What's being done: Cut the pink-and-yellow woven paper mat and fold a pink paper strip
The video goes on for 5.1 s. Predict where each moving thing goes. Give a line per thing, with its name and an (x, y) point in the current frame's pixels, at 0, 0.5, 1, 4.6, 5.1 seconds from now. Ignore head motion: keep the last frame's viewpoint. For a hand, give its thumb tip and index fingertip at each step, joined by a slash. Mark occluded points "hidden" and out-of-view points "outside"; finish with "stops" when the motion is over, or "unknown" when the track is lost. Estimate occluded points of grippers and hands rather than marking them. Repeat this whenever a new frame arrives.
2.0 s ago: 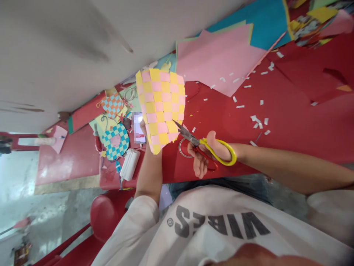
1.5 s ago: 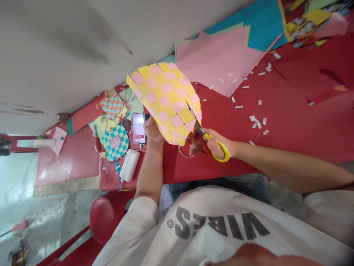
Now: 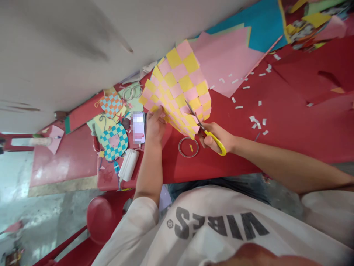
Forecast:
pink-and-yellow woven paper mat: (177, 89) (176, 93) (178, 95) (198, 87) (191, 86)
left hand: (162, 106)/(162, 112) (161, 106)/(159, 106) (165, 107)/(162, 106) (169, 110)/(171, 100) (172, 107)/(166, 101)

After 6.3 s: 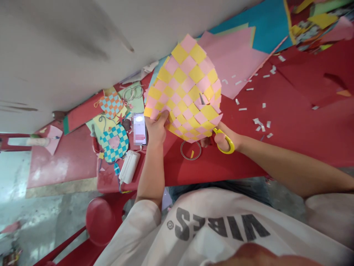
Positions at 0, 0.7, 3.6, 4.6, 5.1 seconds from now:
pink-and-yellow woven paper mat: (184, 90) (187, 92) hidden (194, 92) (186, 91)
right hand: (220, 140)/(207, 145) (218, 135)/(205, 140) (213, 139)/(196, 126) (218, 137)/(197, 122) unknown

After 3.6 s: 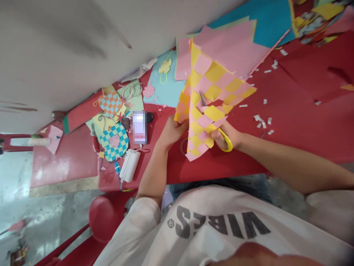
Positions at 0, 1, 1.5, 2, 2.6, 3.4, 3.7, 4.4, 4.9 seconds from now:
pink-and-yellow woven paper mat: hidden (194, 89) (185, 88) (182, 88) (176, 90) (170, 87) (170, 87) (176, 88) (182, 89)
yellow-and-red handled scissors: (218, 130) (220, 128) (218, 127) (217, 127) (213, 129) (210, 131) stops

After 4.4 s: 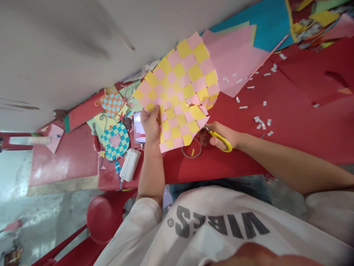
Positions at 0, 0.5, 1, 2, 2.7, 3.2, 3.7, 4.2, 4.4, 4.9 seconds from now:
pink-and-yellow woven paper mat: (178, 89) (184, 90) (191, 89) (185, 90) (183, 90) (175, 91) (186, 91) stops
yellow-and-red handled scissors: (211, 133) (212, 132) (212, 133) (213, 135) (214, 131) (212, 131) (214, 127) (216, 123) stops
left hand: (157, 104)/(157, 101) (162, 104)/(161, 101) (166, 104)/(164, 102) (165, 104)/(163, 103) (164, 104)/(162, 99) (158, 104)/(155, 97) (165, 106)/(164, 109) (170, 108)/(167, 115) (172, 109)/(169, 115) (174, 110)/(172, 113)
right hand: (212, 143)/(201, 139) (209, 142)/(202, 137) (204, 142)/(204, 138) (210, 146)/(200, 139) (216, 141)/(198, 140) (213, 140)/(194, 137) (215, 135)/(199, 137) (218, 126)/(207, 141) stops

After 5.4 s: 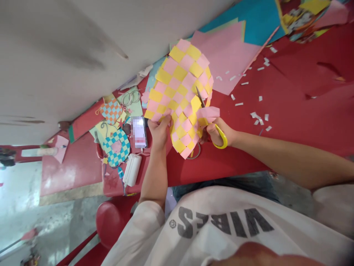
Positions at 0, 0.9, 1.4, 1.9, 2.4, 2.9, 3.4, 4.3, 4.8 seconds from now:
pink-and-yellow woven paper mat: (180, 93) (180, 89) (179, 87) (185, 85) (188, 82) (186, 79) (183, 86) (184, 86) (182, 93)
yellow-and-red handled scissors: (210, 122) (208, 117) stops
left hand: (170, 114)/(168, 120) (173, 115)/(168, 111) (175, 116)/(173, 112) (177, 118)/(176, 114) (176, 117)/(175, 114) (167, 112)/(165, 111) (167, 113)/(165, 107) (168, 113)/(166, 108) (168, 114)/(167, 111)
right hand: (207, 127)/(202, 139) (207, 125)/(196, 130) (210, 124)/(193, 125) (206, 122)/(206, 127) (204, 124)/(207, 127) (200, 126)/(199, 127) (208, 124)/(196, 123) (204, 123)/(200, 124) (208, 126)/(197, 123)

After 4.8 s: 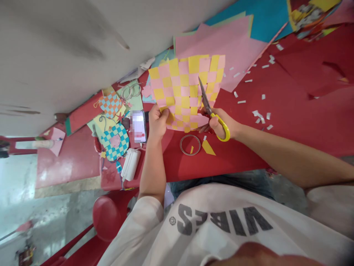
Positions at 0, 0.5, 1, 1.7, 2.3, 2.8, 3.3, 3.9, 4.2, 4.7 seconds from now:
pink-and-yellow woven paper mat: (185, 87) (190, 85) (207, 72) (214, 61) (203, 80) (193, 86) (191, 90) (186, 98) (188, 99) (195, 93)
yellow-and-red handled scissors: (211, 112) (212, 110) (221, 102) (228, 97) (218, 102) (210, 112) (208, 115) (203, 122) (200, 131) (205, 121)
left hand: (170, 108)/(168, 105) (171, 108)/(169, 104) (173, 111)/(172, 106) (147, 105)/(166, 95) (167, 102)/(177, 94) (161, 105)/(171, 98) (167, 106)/(168, 105) (172, 106)/(171, 102) (192, 120)/(190, 115) (174, 107)/(175, 106)
right hand: (211, 122)/(199, 119) (206, 117)/(205, 122) (219, 110)/(210, 116) (228, 107)/(208, 113) (215, 104)/(199, 114) (203, 122)/(203, 123) (201, 128)/(201, 125) (199, 138)/(198, 131) (199, 148)/(196, 137) (204, 136)/(202, 131)

